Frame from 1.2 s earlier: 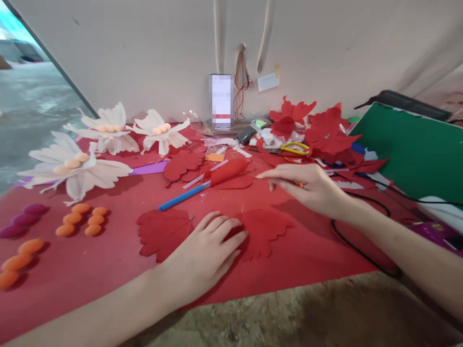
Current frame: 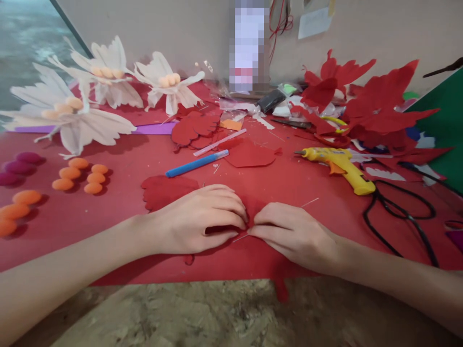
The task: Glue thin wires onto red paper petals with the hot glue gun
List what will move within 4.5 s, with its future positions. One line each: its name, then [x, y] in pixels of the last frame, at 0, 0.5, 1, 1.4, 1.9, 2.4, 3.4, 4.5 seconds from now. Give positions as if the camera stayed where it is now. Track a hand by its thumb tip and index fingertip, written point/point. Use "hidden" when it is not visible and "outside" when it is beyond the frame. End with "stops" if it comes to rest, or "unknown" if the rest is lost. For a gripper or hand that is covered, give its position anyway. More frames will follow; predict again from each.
thin wire: [264, 224] [260, 229] [258, 228] [260, 230] [259, 228] [272, 220] [273, 215] [266, 215]
red paper petal: [255, 236] [250, 245] stops
left hand: [237, 229]/[247, 238] [238, 230]/[245, 239] [241, 244]/[246, 238] [242, 231]/[243, 242] [241, 241]/[242, 241] [239, 241]/[246, 246] [239, 237]/[248, 244] [240, 220]/[255, 215]
right hand: [259, 232]/[248, 233] [257, 233]/[248, 237] [257, 232]/[248, 236] [257, 231]/[247, 234] [257, 232]/[249, 237] [286, 214]/[275, 217] [286, 205]/[283, 211] [285, 202]/[287, 211]

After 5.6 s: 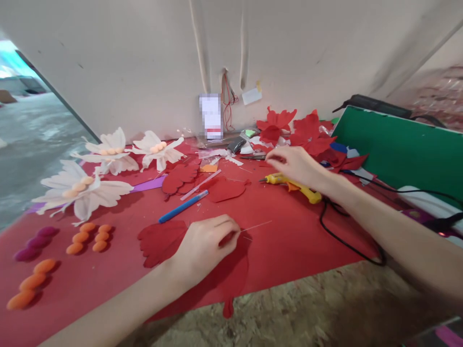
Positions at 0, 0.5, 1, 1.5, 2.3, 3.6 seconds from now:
thin wire: [253, 227] [254, 240] [254, 240] [254, 240] [253, 239] [228, 171]
scissors with yellow and red handles: [262, 157] [262, 157] [262, 157] [267, 157] [273, 131] [252, 198]
left hand: [234, 231]/[237, 239] [238, 242]/[236, 249] [238, 241]/[237, 248] [238, 242]/[236, 249] [237, 240]/[238, 248] [222, 183]/[223, 185]
right hand: [268, 166]/[265, 171] [277, 162]/[278, 157] [281, 142]/[285, 134] [274, 163]/[274, 157] [268, 135]/[264, 139] [246, 207]/[253, 220]

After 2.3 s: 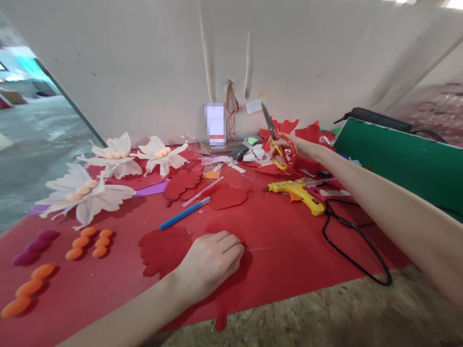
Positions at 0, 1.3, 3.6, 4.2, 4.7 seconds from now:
thin wire: [256, 250] [232, 179] [225, 204] [266, 247] [257, 280]
scissors with yellow and red handles: [276, 141] [257, 207] [261, 169] stops
left hand: [239, 250]/[240, 258] [226, 191]/[227, 193] [223, 184]/[224, 187] [237, 227]/[237, 228] [225, 277]/[229, 285]
right hand: [271, 144]/[267, 148] [250, 216]/[256, 230] unknown

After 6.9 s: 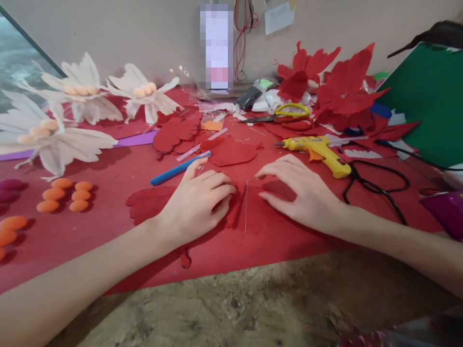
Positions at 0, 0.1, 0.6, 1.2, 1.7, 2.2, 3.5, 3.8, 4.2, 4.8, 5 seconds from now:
left hand: [228, 194]/[233, 198] [228, 194]/[233, 197] [227, 193]/[234, 197] [227, 193]/[234, 198] [226, 193]/[233, 198] [227, 192]/[235, 197] [251, 235]/[254, 188] [252, 237]/[253, 186] stops
right hand: [262, 192]/[255, 184] [255, 207]/[255, 183] [239, 230]/[246, 182] [247, 227]/[245, 178] [249, 232]/[246, 175] [268, 230]/[250, 203] [270, 238]/[247, 220] [270, 238]/[247, 220] stops

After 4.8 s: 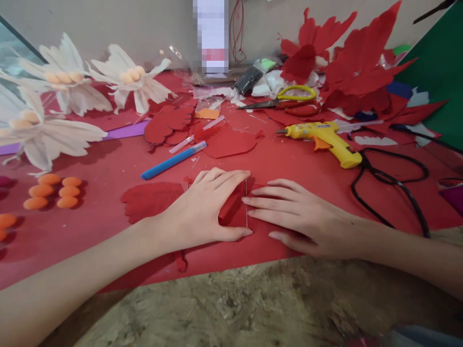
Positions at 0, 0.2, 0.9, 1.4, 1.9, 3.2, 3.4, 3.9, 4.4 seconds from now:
yellow hot glue gun: [324, 137] [324, 137] [320, 135] [325, 124] [300, 151] [301, 163] [302, 158] [304, 147] [305, 142]
right hand: [269, 233]/[246, 219] [270, 231]/[246, 218] [328, 152]/[331, 144] [339, 147]/[337, 131] [298, 183]/[304, 145] [302, 179]/[314, 169] [303, 177]/[315, 167] [311, 166]/[312, 152] [304, 167]/[317, 146]

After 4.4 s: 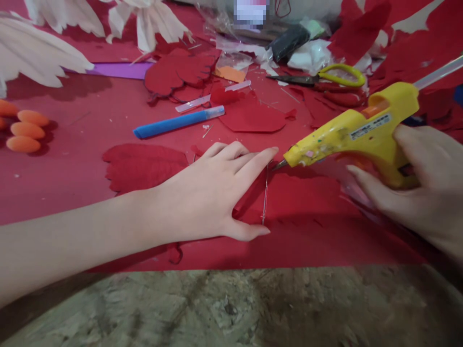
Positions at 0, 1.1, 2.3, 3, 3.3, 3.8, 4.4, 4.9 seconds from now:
yellow hot glue gun: [358, 131] [345, 159] [354, 144] [355, 137] [355, 136] [352, 160] [353, 148] [350, 151]
right hand: [343, 163]/[370, 140] [332, 192]/[355, 170] [327, 180]/[360, 148] [324, 177]/[359, 146] [323, 176]/[359, 142] [334, 193]/[356, 172] [325, 184]/[355, 161] [336, 188]/[356, 159]

